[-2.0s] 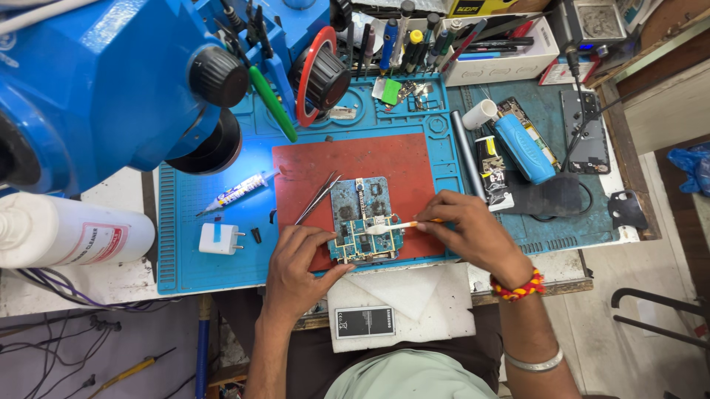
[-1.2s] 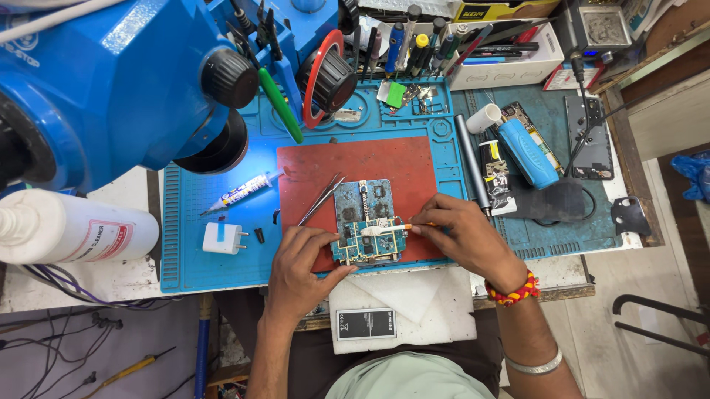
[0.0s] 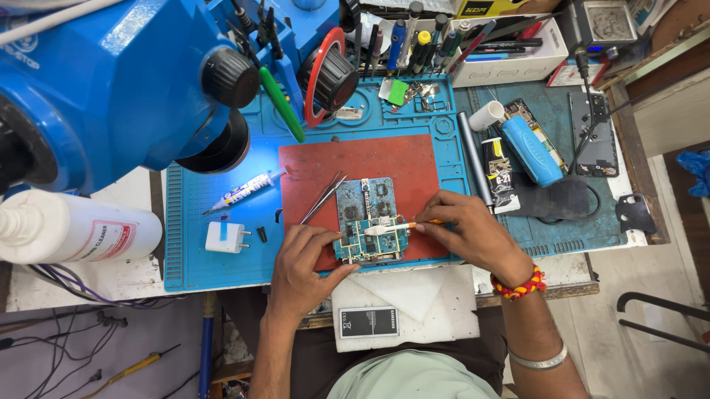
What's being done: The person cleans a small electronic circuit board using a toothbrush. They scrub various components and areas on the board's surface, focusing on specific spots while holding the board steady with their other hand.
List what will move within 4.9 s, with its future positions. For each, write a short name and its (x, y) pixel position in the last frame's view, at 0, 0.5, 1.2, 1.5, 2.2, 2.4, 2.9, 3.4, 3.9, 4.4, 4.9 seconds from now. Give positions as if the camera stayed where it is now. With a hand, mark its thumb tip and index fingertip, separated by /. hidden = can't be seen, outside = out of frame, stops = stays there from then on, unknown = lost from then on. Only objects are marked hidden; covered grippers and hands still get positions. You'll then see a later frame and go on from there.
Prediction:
orange and white toothbrush: (418, 225) (421, 218) (425, 222) (429, 237) (461, 206) (441, 207) (440, 207) (438, 207) (431, 209) (423, 219) (432, 229)
right hand: (422, 231)/(421, 223) (423, 224)/(420, 218) (446, 232)/(421, 213) (445, 255)/(417, 236) (468, 207)/(466, 177) (444, 208)/(468, 171) (444, 205)/(495, 169) (450, 201)/(485, 173) (452, 201)/(475, 174) (443, 209)/(463, 192) (458, 228)/(462, 224)

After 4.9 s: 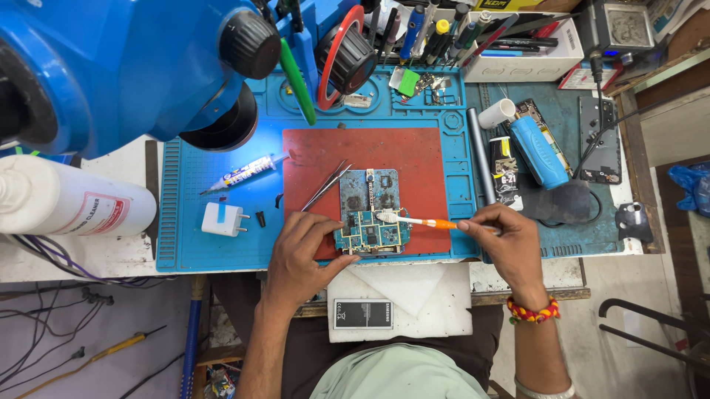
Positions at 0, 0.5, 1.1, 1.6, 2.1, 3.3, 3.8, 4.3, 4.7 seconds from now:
orange and white toothbrush: (436, 224) (431, 224) (427, 219) (428, 221) (426, 215) (420, 213) (425, 215) (418, 217) (415, 219)
left hand: (355, 260)/(339, 226) (357, 263)/(338, 221) (378, 242)/(374, 210) (367, 221)/(364, 200) (354, 200)/(370, 178) (337, 188)/(353, 172) stops
right hand: (462, 224)/(467, 221) (455, 226)/(452, 222) (440, 223)/(441, 217) (422, 233)/(402, 215) (415, 226)/(401, 214) (414, 227)/(396, 214) (415, 227)/(399, 215) (409, 228)/(392, 217) (411, 231)/(393, 219)

